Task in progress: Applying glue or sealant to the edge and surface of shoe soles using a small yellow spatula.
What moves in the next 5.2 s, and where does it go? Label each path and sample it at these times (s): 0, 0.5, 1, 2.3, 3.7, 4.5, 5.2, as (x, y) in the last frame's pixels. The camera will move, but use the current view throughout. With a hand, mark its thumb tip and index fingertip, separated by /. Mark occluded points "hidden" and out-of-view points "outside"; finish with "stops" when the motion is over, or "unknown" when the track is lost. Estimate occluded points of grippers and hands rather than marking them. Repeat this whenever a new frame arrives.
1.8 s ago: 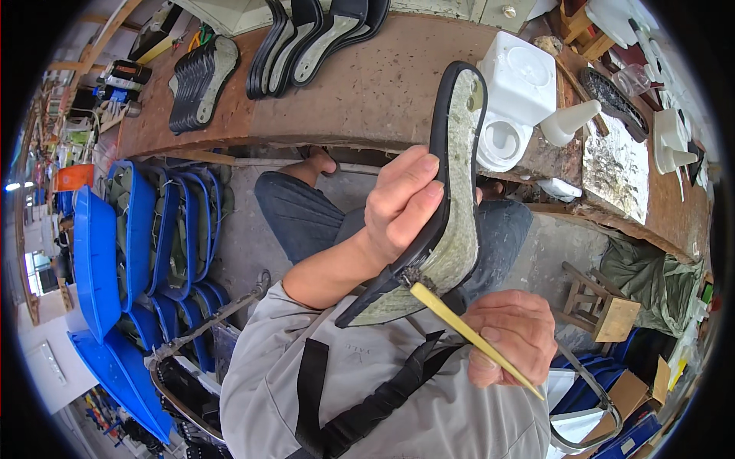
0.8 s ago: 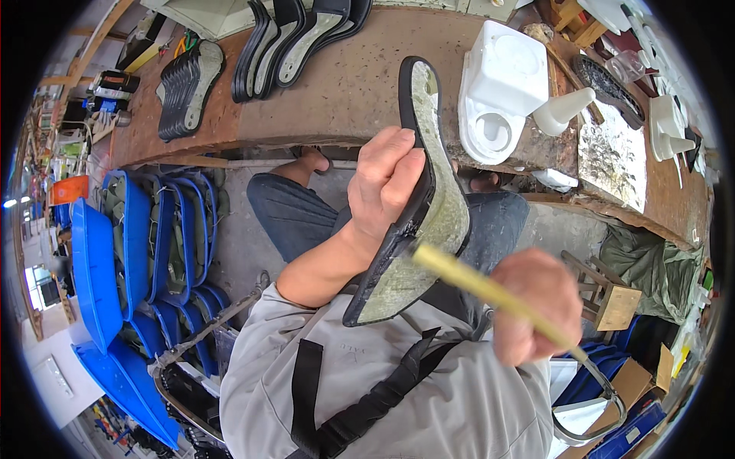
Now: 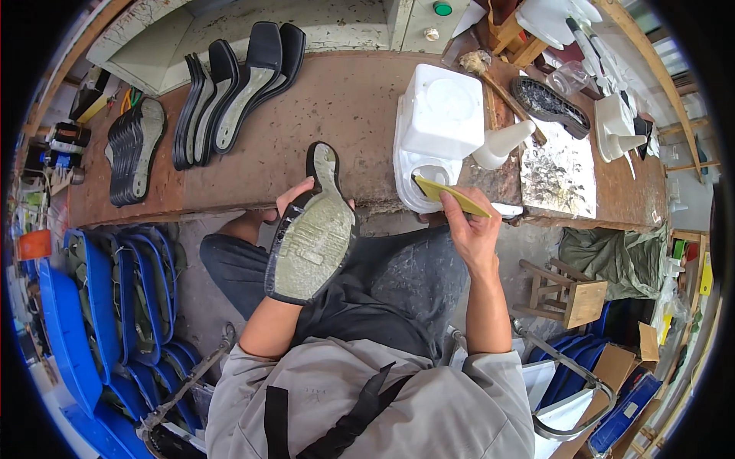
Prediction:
yellow glue spatula brush: (450, 196) (428, 279) (403, 377) (445, 406) (447, 400) (452, 406) (438, 431)
black-edged grey-green shoe sole: (318, 224) (356, 242) (369, 267) (396, 316) (395, 311) (393, 316) (375, 297)
left hand: (344, 203)/(315, 179) (388, 208)/(345, 192) (391, 227)/(355, 206) (407, 305)/(411, 263) (410, 306)/(411, 256) (420, 341)/(429, 269) (412, 352)/(430, 312)
right hand: (446, 198)/(447, 192) (431, 281)/(433, 272) (394, 384)/(403, 367) (439, 412)/(446, 401) (440, 406)/(447, 393) (442, 416)/(449, 399) (456, 415)/(450, 412)

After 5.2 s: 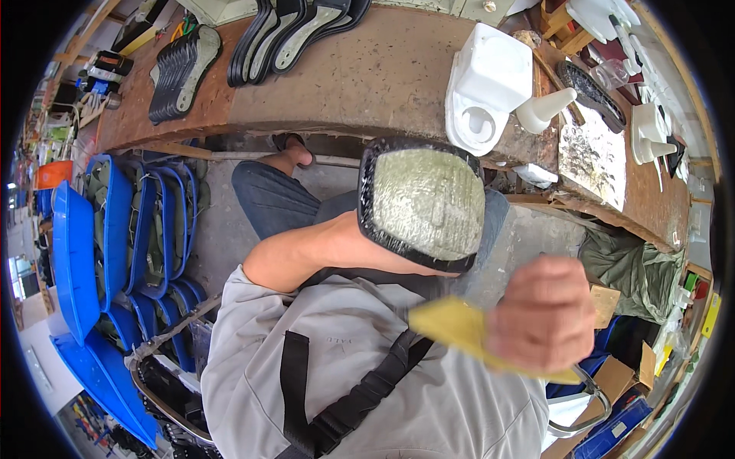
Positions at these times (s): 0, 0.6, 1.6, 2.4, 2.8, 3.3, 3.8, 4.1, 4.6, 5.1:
yellow glue spatula brush: (488, 340) (520, 274) (504, 145) (518, 197) (510, 233) (491, 271) (481, 317) (462, 324) (499, 347) (493, 276)
black-edged grey-green shoe sole: (423, 204) (399, 190) (387, 145) (440, 167) (442, 176) (445, 165) (443, 153) (427, 146) (418, 144) (434, 132)
left hand: (452, 271)/(476, 228) (444, 271)/(470, 208) (360, 138)/(399, 141) (394, 181)/(450, 175) (394, 164)/(461, 172) (393, 144)/(465, 130) (375, 116)/(469, 116) (350, 91)/(454, 83) (349, 77)/(453, 72) (353, 80)/(458, 68)
right hand: (509, 320)/(505, 312) (537, 295)/(533, 273) (502, 142)/(500, 142) (511, 212)/(526, 186) (496, 246)/(516, 224) (477, 284)/(500, 261) (468, 323)/(482, 306) (471, 341)/(462, 341) (508, 332)/(509, 318) (499, 288)/(505, 265)

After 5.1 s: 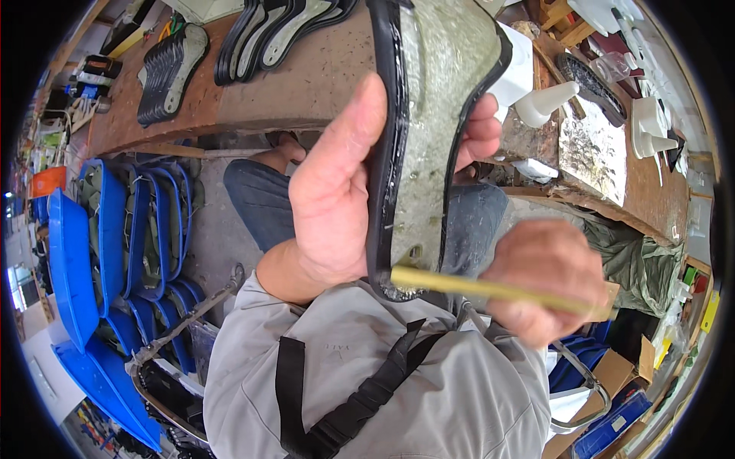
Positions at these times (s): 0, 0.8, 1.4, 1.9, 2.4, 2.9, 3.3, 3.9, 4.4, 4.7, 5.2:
yellow glue spatula brush: (494, 291) (581, 218) (573, 159) (612, 136) (579, 129) (511, 133) (501, 141) (508, 141) (513, 153) (500, 155) (539, 159)
black-edged grey-green shoe sole: (431, 132) (436, 117) (421, 98) hidden hidden hidden hidden hidden hidden hidden hidden
black-edged grey-green shoe sole: (299, 21) (299, 21) (299, 21) (299, 21) (299, 21) (316, 7) (307, 9) (315, 144) (370, 173) (384, 178) (414, 178)
left hand: (338, 77)/(456, 61) (381, 201)/(455, 144) (354, 215)/(425, 148) unknown
right hand: (499, 304)/(507, 280) (569, 245)/(587, 199) (586, 152)/(595, 133) (620, 141)/(606, 140) (590, 134)/(577, 129) (512, 130)/(509, 128) (497, 139)/(498, 133) (502, 135)/(499, 136) (523, 150)/(516, 143) (501, 155)/(499, 147) (523, 155)/(537, 145)

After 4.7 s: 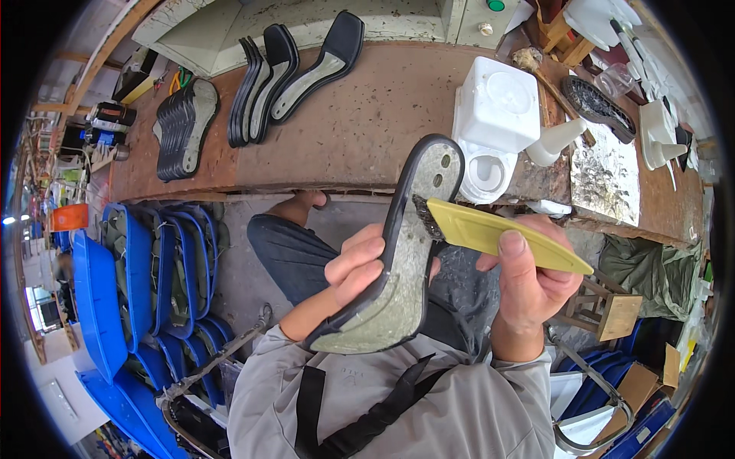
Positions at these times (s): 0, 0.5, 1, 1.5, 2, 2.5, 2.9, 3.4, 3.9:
yellow glue spatula brush: (503, 236) (538, 245) (510, 309) (503, 339) (491, 365) (457, 383) (461, 372) (498, 352) (523, 269)
black-edged grey-green shoe sole: (396, 262) (420, 270) (420, 268) (434, 267) (437, 262) (434, 257) (434, 254) (433, 261) (420, 261)
left hand: (440, 246)/(377, 258) (455, 273)/(383, 292) (457, 279)/(380, 308) (449, 270)/(391, 296) (450, 246)/(406, 269) (449, 225)/(417, 247) (440, 221)/(406, 219) (450, 237)/(398, 275) (435, 233)/(424, 208)
right hand: (504, 236)/(503, 227) (523, 243)/(537, 232) (495, 315)/(512, 295) (491, 348)/(508, 328) (479, 375)/(495, 357) (444, 388)/(466, 376) (459, 379)/(470, 368) (486, 358)/(503, 339) (531, 259)/(531, 245)

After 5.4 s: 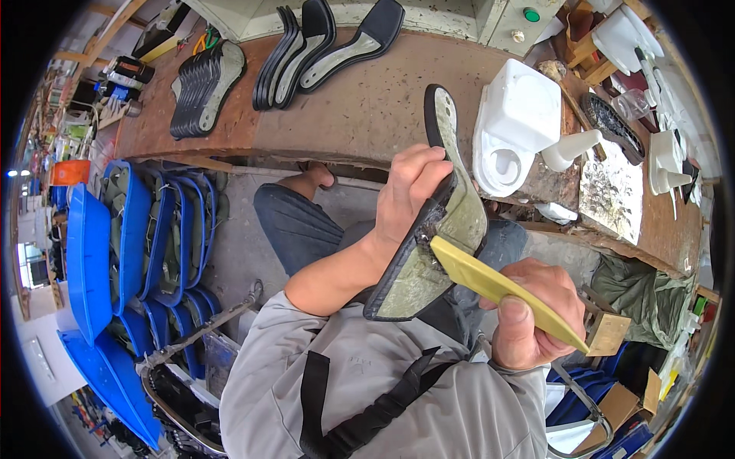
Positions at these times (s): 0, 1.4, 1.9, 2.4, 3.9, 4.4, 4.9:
yellow glue spatula brush: (505, 291) (514, 356) (494, 391) (519, 387) (535, 341) (567, 203) (519, 186)
black-edged grey-green shoe sole: (442, 224) (469, 277) (464, 261) (452, 252) (434, 231) (415, 199) (386, 181)
left hand: (469, 184)/(447, 164) (478, 281)/(491, 241) (486, 271)/(493, 226) (479, 278)/(502, 244) (478, 313)/(507, 240) (387, 202)/(432, 168) (355, 169)/(396, 164)
right hand: (490, 300)/(509, 283) (504, 366)/(521, 349) (541, 365)/(542, 361) (524, 412)/(520, 384) (590, 231)/(603, 232) (569, 204)/(567, 198) (515, 186)/(515, 181)

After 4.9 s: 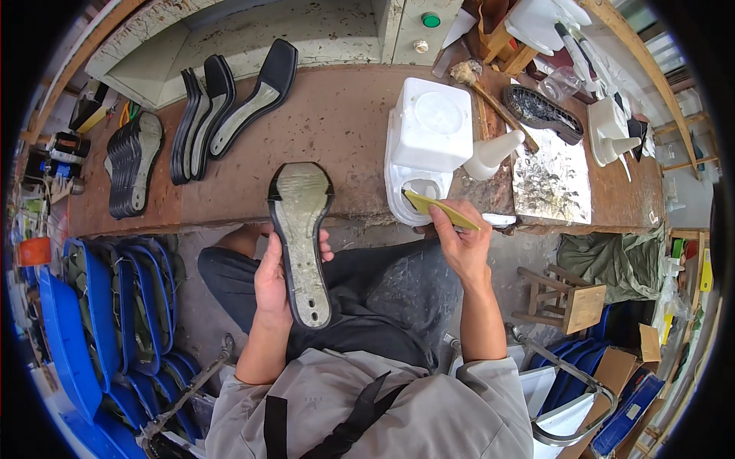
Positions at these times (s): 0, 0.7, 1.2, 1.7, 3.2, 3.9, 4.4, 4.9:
yellow glue spatula brush: (441, 209) (447, 250) (452, 335) (431, 367) (430, 420) (439, 428) (442, 355) (501, 390)
black-edged grey-green shoe sole: (301, 239) (360, 266) (367, 288) (358, 293) (342, 298) (321, 280) (333, 296) (360, 271)
left hand: (269, 234)/(308, 219) (323, 302)/(380, 284) (324, 321)/(385, 293) (306, 306)/(388, 284) (259, 244)/(363, 227) (240, 248)/(333, 220) (267, 326)/(368, 268) (304, 379)/(378, 333)
right hand: (436, 210)/(436, 205) (440, 254)/(449, 239) (436, 345)/(457, 323) (418, 378)/(435, 358) (436, 426)/(430, 427) (424, 432)/(426, 414) (427, 368)/(448, 341) (507, 408)/(522, 361)

